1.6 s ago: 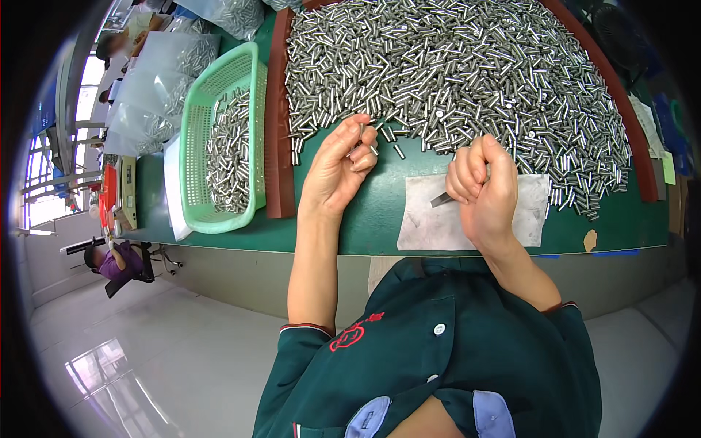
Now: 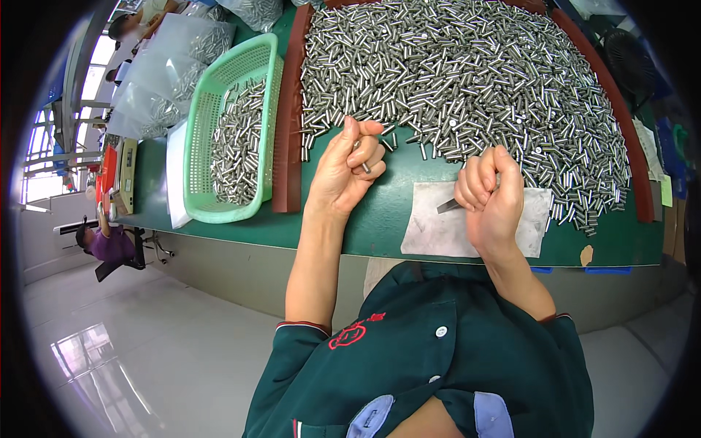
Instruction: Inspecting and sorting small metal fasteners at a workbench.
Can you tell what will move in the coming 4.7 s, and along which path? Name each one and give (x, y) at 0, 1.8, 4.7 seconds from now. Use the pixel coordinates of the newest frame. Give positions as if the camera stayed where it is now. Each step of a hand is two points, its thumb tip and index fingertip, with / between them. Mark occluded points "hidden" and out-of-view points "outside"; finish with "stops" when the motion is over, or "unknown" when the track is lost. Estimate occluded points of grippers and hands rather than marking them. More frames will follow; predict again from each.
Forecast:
left hand: (342, 118)/(375, 129) (288, 131)/(281, 126) (368, 139)/(382, 133)

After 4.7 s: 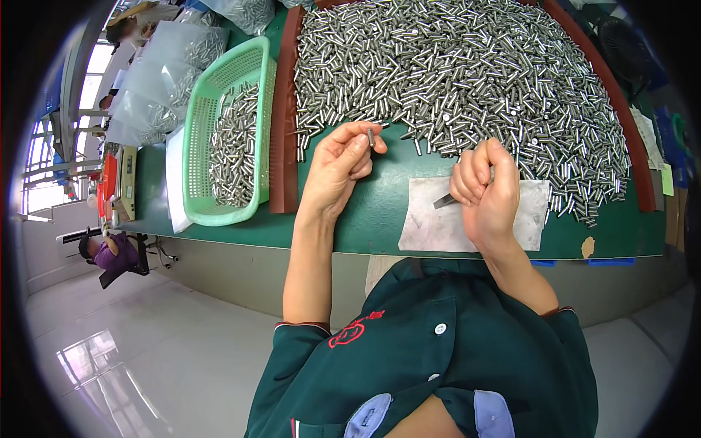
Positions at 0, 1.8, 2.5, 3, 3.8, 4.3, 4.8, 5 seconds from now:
small steel pin: hidden hidden hidden hidden (385, 130) (388, 131) (420, 191) (426, 193)
left hand: (361, 137)/(375, 130) (420, 201)/(417, 199) (414, 191)/(411, 187) (401, 145)/(396, 147) (382, 136)/(392, 124) (384, 137)/(397, 128) (416, 195)/(411, 191) (418, 199)/(414, 197)

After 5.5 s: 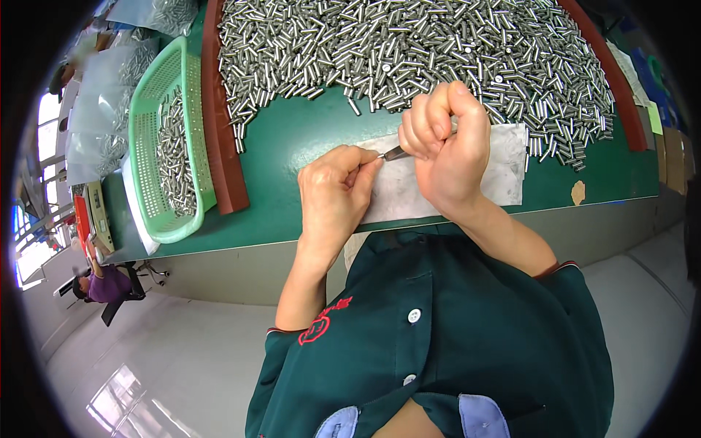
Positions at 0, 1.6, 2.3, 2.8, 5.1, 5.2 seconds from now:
small steel pin: hidden hidden hidden hidden (324, 103) (336, 113)
left hand: (371, 164)/(366, 164) (287, 98)/(297, 106) (289, 104)/(308, 97) (273, 100)/(286, 110) (320, 109)/(330, 103) (337, 122)/(337, 118)
right hand: (451, 85)/(446, 133) (438, 87)/(430, 138) (432, 91)/(431, 140) unknown

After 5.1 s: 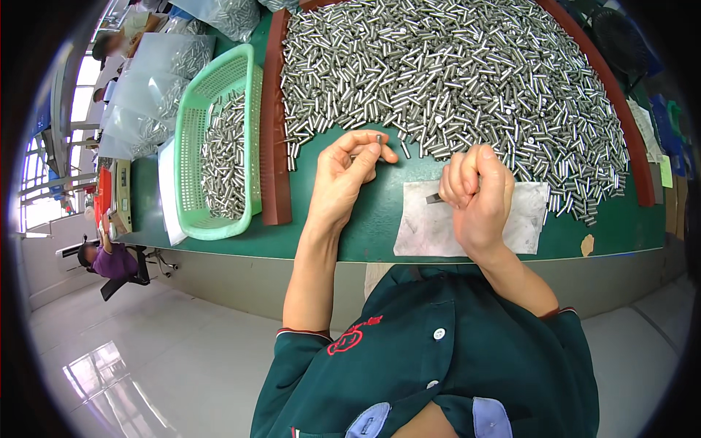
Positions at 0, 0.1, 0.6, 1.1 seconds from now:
small steel pin: (379, 140) (388, 151) (419, 194) (418, 195)
left hand: (375, 145)/(383, 140) (388, 159)/(387, 155) (412, 201)/(406, 199) (411, 202)/(406, 200)
right hand: (479, 149)/(471, 191) (480, 144)/(469, 185) (496, 144)/(482, 183) (490, 142)/(479, 185)

